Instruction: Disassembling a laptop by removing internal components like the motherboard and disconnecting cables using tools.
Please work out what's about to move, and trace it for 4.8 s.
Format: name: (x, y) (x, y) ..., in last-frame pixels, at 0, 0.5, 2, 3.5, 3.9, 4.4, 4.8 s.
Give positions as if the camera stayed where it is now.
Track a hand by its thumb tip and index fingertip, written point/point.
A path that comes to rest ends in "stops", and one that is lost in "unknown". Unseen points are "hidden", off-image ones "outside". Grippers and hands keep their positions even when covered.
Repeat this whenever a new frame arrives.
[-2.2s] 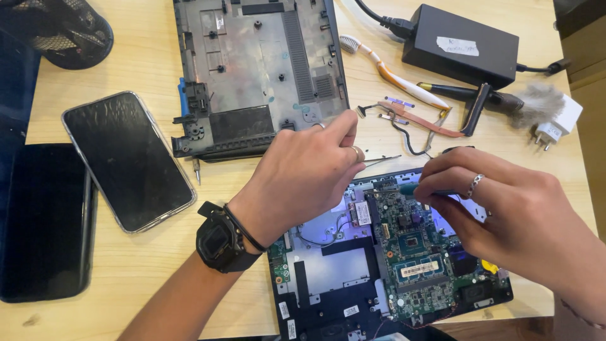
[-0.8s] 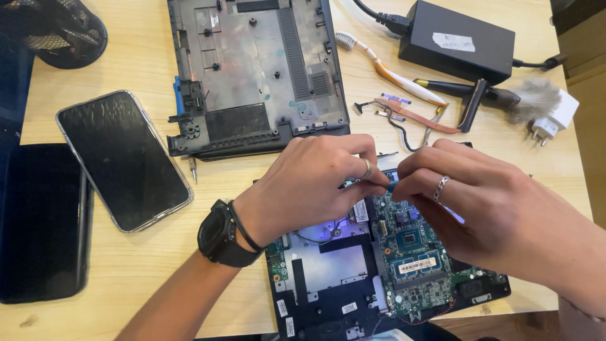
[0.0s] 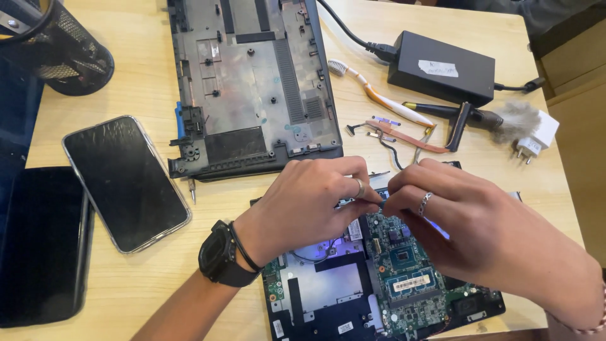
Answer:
teal precision screwdriver with red cap: (383, 204) (370, 204) (361, 208) (497, 155) (490, 158) (481, 149) (454, 158)
left hand: (374, 208)/(373, 202) (388, 216)/(376, 198) (381, 225)/(407, 157) (356, 210)/(339, 206) (360, 156)/(347, 156) (344, 191)/(325, 182) (347, 186)/(324, 184)
right hand: (402, 215)/(389, 215) (390, 214)/(377, 178) (374, 208)/(400, 196) (529, 139)/(525, 144) (511, 147)/(509, 155) (509, 144)/(505, 149) (477, 153)/(473, 152)

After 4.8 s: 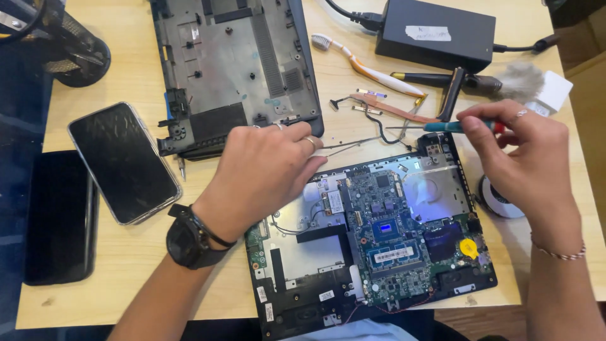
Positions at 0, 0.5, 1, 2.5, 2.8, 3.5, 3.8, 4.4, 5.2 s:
teal precision screwdriver with red cap: (442, 127) (408, 123) stops
black curved tweezers: (341, 146) (422, 176) (587, 267) outside outside (446, 323) (451, 317) (479, 327) (492, 304)
left hand: (327, 159)/(305, 157) (387, 190)/(376, 185) (389, 196)/(393, 187) (379, 193)/(361, 192) (381, 199)/(362, 196) (405, 258)/(403, 251) (436, 331)/(469, 336) (443, 329)/(446, 340) (450, 323)/(436, 315)
right hand: (465, 120)/(462, 119) (410, 220)/(401, 171) (552, 262)/(524, 250) (431, 328)/(416, 322) (425, 325)/(411, 319) (416, 311)/(404, 314) (424, 315)/(401, 295) (433, 321)/(447, 314) (440, 320)/(468, 333)

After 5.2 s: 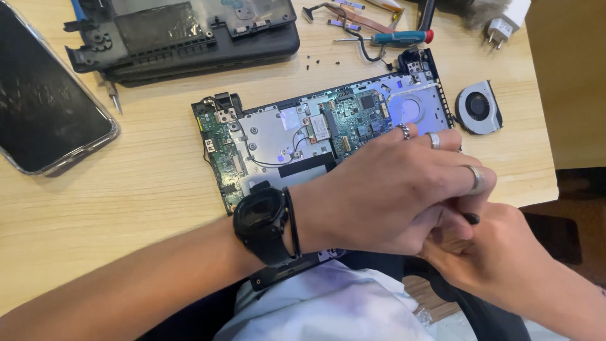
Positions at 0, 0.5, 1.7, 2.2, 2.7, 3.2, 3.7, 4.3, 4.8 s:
black curved tweezers: (468, 218) (498, 224) (481, 229) (464, 239) (440, 253) (433, 270) (428, 258) stops
left hand: (460, 221)/(451, 212) (448, 203)/(460, 213) (448, 235)/(432, 209) (457, 267)/(436, 253) (428, 186)/(406, 169) (405, 175)/(382, 168) (406, 177)/(383, 170) stops
right hand: (425, 240)/(451, 246) (436, 248)/(436, 261) (491, 232)/(500, 230) (454, 241)/(462, 271) (432, 230)/(422, 279) (412, 245)/(400, 275) (404, 240)/(397, 259) (404, 237)/(398, 256) (411, 233)/(401, 255)

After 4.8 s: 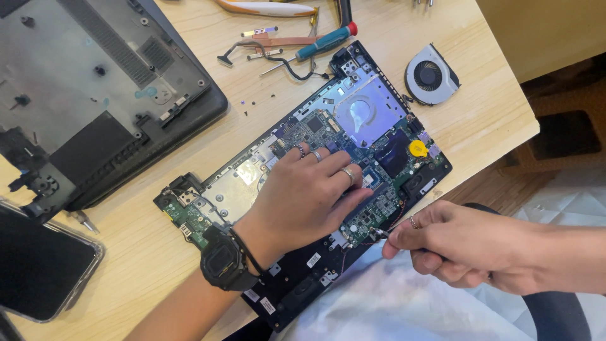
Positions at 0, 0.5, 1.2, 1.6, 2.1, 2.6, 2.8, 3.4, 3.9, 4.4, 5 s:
teal precision screwdriver with red cap: (312, 50) (312, 50) (312, 50) (312, 50) (312, 50) (312, 50) (312, 50) (312, 50) (312, 50) (391, 41) (434, 230)
black curved tweezers: (417, 248) hidden hidden hidden hidden hidden (437, 196) (484, 70) (445, 49) (407, 28) (407, 28)
right hand: (395, 232)/(392, 258) (394, 233)/(385, 254) (423, 238)/(423, 244) (440, 230)/(402, 218) (396, 236)/(371, 210) (413, 241)/(373, 211) (446, 211)/(411, 175) (462, 70)/(472, 48) (346, 48)/(337, 18) (417, 53)/(415, 29) (444, 248)/(436, 217)

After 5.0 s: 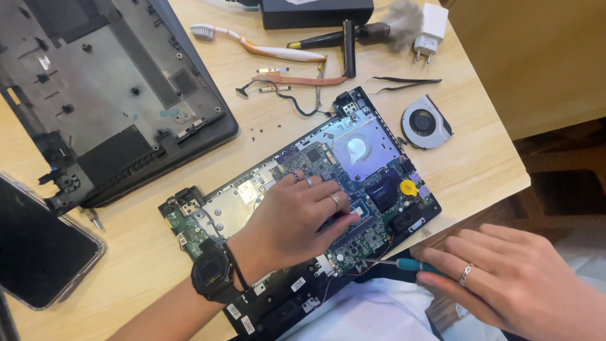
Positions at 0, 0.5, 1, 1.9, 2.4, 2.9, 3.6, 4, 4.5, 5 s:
teal precision screwdriver with red cap: (415, 265) (413, 267) (414, 266) hidden hidden hidden (384, 265) (384, 278) hidden hidden
left hand: (358, 217)/(340, 216) (359, 215)/(340, 214) (359, 216)/(342, 215) (367, 252)/(375, 258) (369, 266)/(377, 264) (363, 250)/(371, 267) (369, 265)/(355, 257) (379, 276)/(389, 267) (394, 290)/(381, 266) (394, 300)/(435, 229)
right hand: (423, 284)/(418, 254) (422, 287)/(418, 256) (422, 288)/(424, 257) (385, 260)/(432, 284) (441, 280)/(439, 285) (408, 276)/(426, 279) (388, 294)/(382, 264) (404, 302)/(383, 263) (385, 308)/(396, 269) (405, 292)/(396, 269)

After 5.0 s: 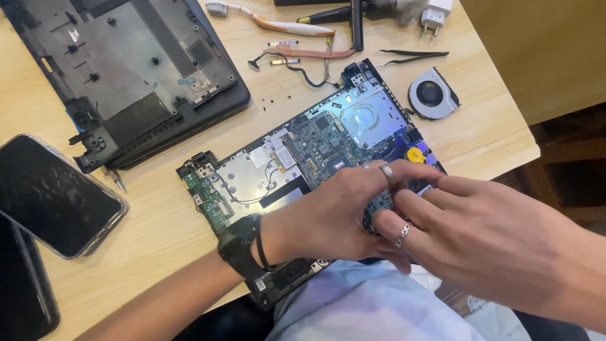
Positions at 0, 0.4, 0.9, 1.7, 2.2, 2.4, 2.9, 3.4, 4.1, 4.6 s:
teal precision screwdriver with red cap: hidden hidden hidden (448, 199) (450, 238) (443, 236) (452, 238) (462, 232) (448, 234) (444, 233)
left hand: (396, 247)/(435, 176) (403, 250)/(438, 171) (369, 234)/(395, 195) (379, 228)/(375, 195) (375, 236)/(380, 190) (374, 234)/(382, 194) (375, 225)/(385, 199) (375, 223)/(381, 200) (370, 225)/(377, 200) (369, 225)/(376, 200)
right hand: (408, 245)/(399, 224) (418, 263)/(399, 228) (425, 241)/(400, 227) (468, 205)/(457, 193) (469, 247)/(467, 238) (456, 247)/(459, 239) (469, 246)/(464, 238) (486, 236)/(477, 231) (468, 238)/(467, 234) (464, 238)/(462, 233)

